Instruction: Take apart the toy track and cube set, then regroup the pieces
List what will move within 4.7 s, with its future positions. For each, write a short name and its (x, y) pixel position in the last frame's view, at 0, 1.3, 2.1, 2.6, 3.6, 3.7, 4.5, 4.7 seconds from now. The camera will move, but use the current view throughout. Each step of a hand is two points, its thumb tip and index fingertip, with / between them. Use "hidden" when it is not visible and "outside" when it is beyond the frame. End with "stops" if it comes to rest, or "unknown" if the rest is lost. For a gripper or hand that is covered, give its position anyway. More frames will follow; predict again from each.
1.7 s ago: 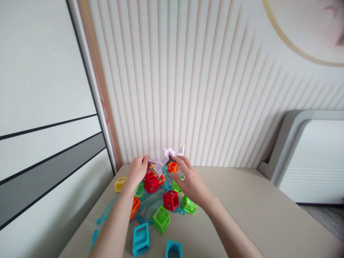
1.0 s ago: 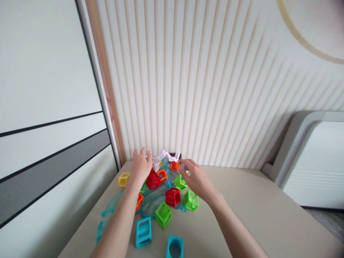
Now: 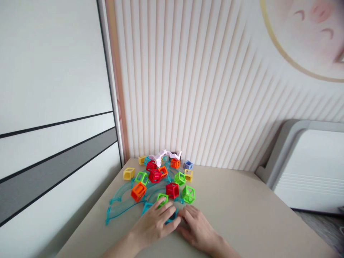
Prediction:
teal hollow toy cube: (172, 215) (172, 215) (171, 211) (170, 208) (176, 203) (176, 201) (185, 190) (182, 192)
left hand: (174, 219)/(180, 218) outside/(171, 256) (179, 211)/(182, 203) (181, 218)/(180, 195) (175, 218)/(182, 192) (170, 211)/(181, 190) (173, 210)/(178, 193) (176, 210)/(178, 194)
right hand: (177, 230)/(178, 220) (183, 230)/(190, 244) (174, 213)/(170, 209) (175, 219)/(172, 216) (182, 201)/(178, 206) (182, 200)/(177, 204) (197, 191)/(189, 190) (195, 194)/(187, 191)

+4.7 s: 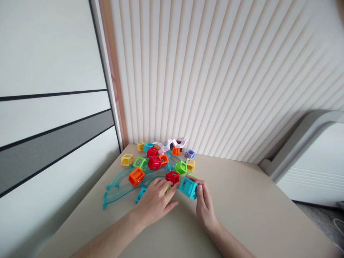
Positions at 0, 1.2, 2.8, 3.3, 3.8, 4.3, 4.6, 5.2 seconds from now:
teal hollow toy cube: (188, 188) (181, 190) hidden (187, 190) (183, 191) (183, 193) (185, 195) (185, 197)
teal hollow toy cube: (141, 194) (141, 194) (171, 190) (177, 202) (172, 202) (172, 206) (173, 207) (174, 212)
left hand: (177, 200)/(179, 184) (168, 189)/(176, 179) (173, 186)/(175, 176) (175, 193)/(182, 180) (178, 194)/(180, 181) (179, 199)/(180, 181) (181, 201)/(183, 182) (182, 204)/(184, 184)
right hand: (199, 186)/(190, 182) (184, 198)/(183, 183) unknown

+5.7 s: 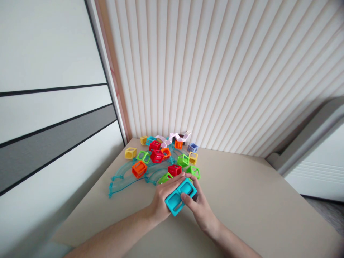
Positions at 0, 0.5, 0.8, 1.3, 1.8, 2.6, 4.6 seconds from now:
teal hollow toy cube: (175, 203) (174, 204) (174, 202) (174, 201) (172, 195) (170, 192) (177, 196)
left hand: (184, 195)/(186, 177) (184, 196)/(189, 183) (182, 192)/(183, 185) (181, 191)/(182, 188) (179, 186)/(178, 182) (178, 186)/(177, 181) (149, 143)/(151, 142)

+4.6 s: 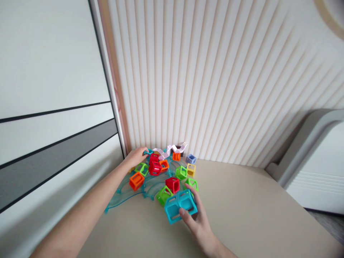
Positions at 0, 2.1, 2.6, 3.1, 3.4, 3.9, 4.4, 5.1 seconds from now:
teal hollow toy cube: (187, 203) hidden hidden (191, 203) (190, 200) (192, 200) (192, 200) (201, 181)
teal hollow toy cube: (173, 210) hidden hidden (180, 206) (178, 202) (180, 203) (179, 203) (187, 180)
teal hollow toy cube: (148, 154) hidden hidden (156, 149) (156, 148) (156, 149) (160, 151) (164, 161)

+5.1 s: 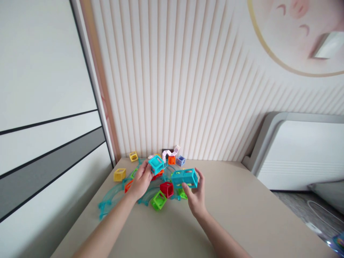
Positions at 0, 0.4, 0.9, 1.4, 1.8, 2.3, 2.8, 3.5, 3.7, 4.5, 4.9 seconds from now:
teal hollow toy cube: (190, 178) (189, 174) (189, 174) (182, 179) (168, 169) (173, 168) (173, 169) (171, 168) stops
teal hollow toy cube: (178, 179) (180, 180) (182, 184) (176, 192) (165, 183) (170, 182) stops
teal hollow toy cube: (156, 165) (163, 183) (172, 207) (171, 206) (162, 198) (167, 195) stops
left hand: (151, 163)/(154, 165) (157, 182)/(160, 183) (168, 194)/(174, 185) (169, 197)/(178, 189) (161, 186)/(167, 182) (165, 187)/(165, 176) (165, 188)/(165, 178) (165, 187)/(165, 177) (163, 187)/(164, 176) (163, 185)/(162, 179) (165, 189)/(166, 177)
right hand: (184, 182)/(193, 169) (189, 174)/(194, 167) (193, 175)/(188, 175) (186, 180)/(185, 170) (176, 188)/(171, 177) (173, 190)/(172, 179) (173, 190)/(172, 179) (173, 190)/(174, 176) (174, 189)/(174, 176) (174, 189)/(173, 180) (173, 190)/(175, 179)

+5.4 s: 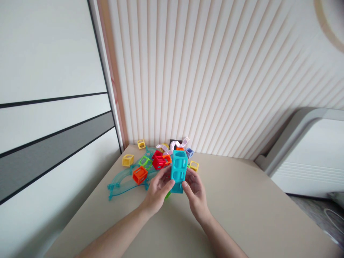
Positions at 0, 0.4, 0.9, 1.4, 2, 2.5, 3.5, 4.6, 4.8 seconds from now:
teal hollow toy cube: (180, 159) (186, 174) (179, 160) (168, 152) (180, 163) (179, 161) (183, 160) stops
teal hollow toy cube: (178, 174) (178, 175) (178, 176) (169, 165) (179, 176) stops
teal hollow toy cube: (177, 186) (172, 177) (178, 188) (171, 178) (178, 187) (179, 189) (181, 187) (177, 187) (178, 188)
left hand: (175, 179)/(175, 168) (173, 184)/(172, 167) (174, 182)/(172, 169) (165, 168)/(169, 164) (178, 183)/(173, 171) (176, 180)/(174, 170) (172, 183)/(174, 168) (175, 180)/(173, 167) (176, 181)/(173, 168)
right hand: (184, 182)/(185, 170) (184, 185)/(182, 176) (182, 185)/(182, 173) (193, 177)/(189, 170) (182, 185)/(183, 176) (182, 184)/(182, 177) (182, 184)/(184, 172) stops

